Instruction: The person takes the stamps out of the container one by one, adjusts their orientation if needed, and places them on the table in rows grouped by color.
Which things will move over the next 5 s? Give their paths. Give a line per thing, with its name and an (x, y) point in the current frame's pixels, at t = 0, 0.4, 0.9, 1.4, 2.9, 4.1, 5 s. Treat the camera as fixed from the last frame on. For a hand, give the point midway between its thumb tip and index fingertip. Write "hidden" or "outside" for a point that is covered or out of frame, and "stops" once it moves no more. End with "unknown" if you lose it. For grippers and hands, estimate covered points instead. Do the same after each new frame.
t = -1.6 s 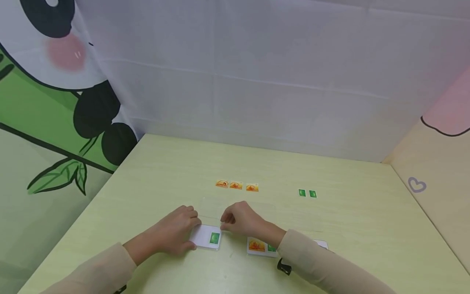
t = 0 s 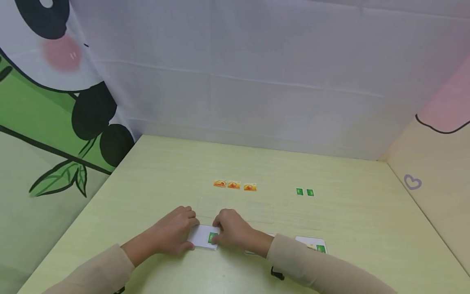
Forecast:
small green stamp: (212, 238) (213, 237) (213, 236) (214, 233) (214, 232) (214, 231) (222, 230)
right hand: (207, 234) (207, 234) (207, 232) (207, 231) (208, 232) (209, 228) (216, 224)

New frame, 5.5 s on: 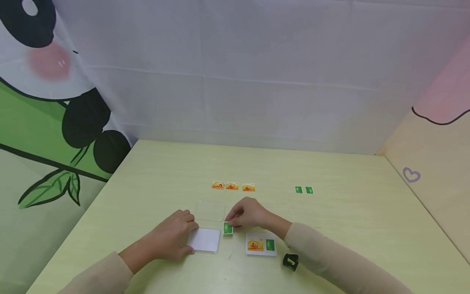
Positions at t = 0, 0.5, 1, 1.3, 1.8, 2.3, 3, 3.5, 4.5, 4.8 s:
small green stamp: (228, 229) (237, 221) (246, 217) (253, 214) (268, 211) (276, 208) (282, 201) (284, 196) (286, 190) (288, 188)
right hand: (222, 223) (230, 216) (240, 211) (248, 209) (262, 206) (270, 203) (276, 196) (278, 192) (280, 186) (281, 185)

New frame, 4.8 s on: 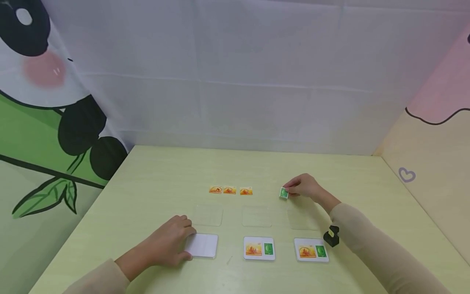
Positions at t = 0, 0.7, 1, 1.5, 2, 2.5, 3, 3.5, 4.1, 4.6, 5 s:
right hand: (278, 190) (280, 188) (280, 188) (280, 188) (280, 187) (280, 188) (281, 185) (283, 189) (285, 197) (284, 204) (282, 210)

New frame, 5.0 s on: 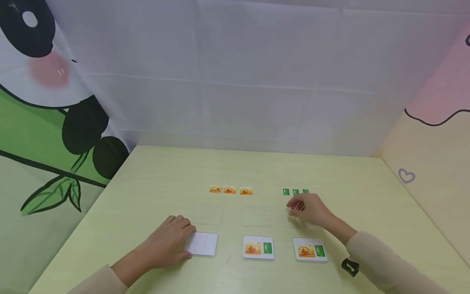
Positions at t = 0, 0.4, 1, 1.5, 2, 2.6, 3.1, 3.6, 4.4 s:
left hand: (187, 243) (189, 242) (193, 241) (197, 238) (203, 236) (215, 237) (226, 240) (237, 239) (243, 242)
right hand: (282, 210) (278, 217) (274, 222) (273, 226) (271, 231) (267, 237) (266, 240) (263, 241) (259, 244)

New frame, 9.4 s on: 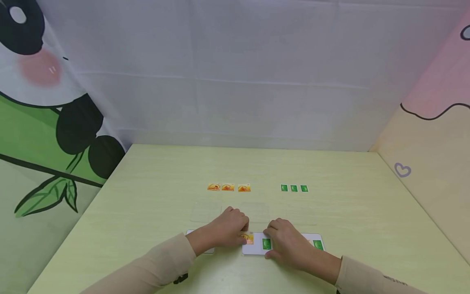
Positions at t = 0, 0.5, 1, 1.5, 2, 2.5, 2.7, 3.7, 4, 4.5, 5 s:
orange picture stamp: (247, 238) (246, 239) (245, 240) (245, 240) (244, 240) (241, 237) (240, 236) (233, 233) (228, 234) (224, 234) (220, 234)
left hand: (239, 237) (239, 238) (239, 238) (237, 236) (236, 236) (233, 232) (232, 231) (225, 228) (220, 228) (217, 228) (213, 228)

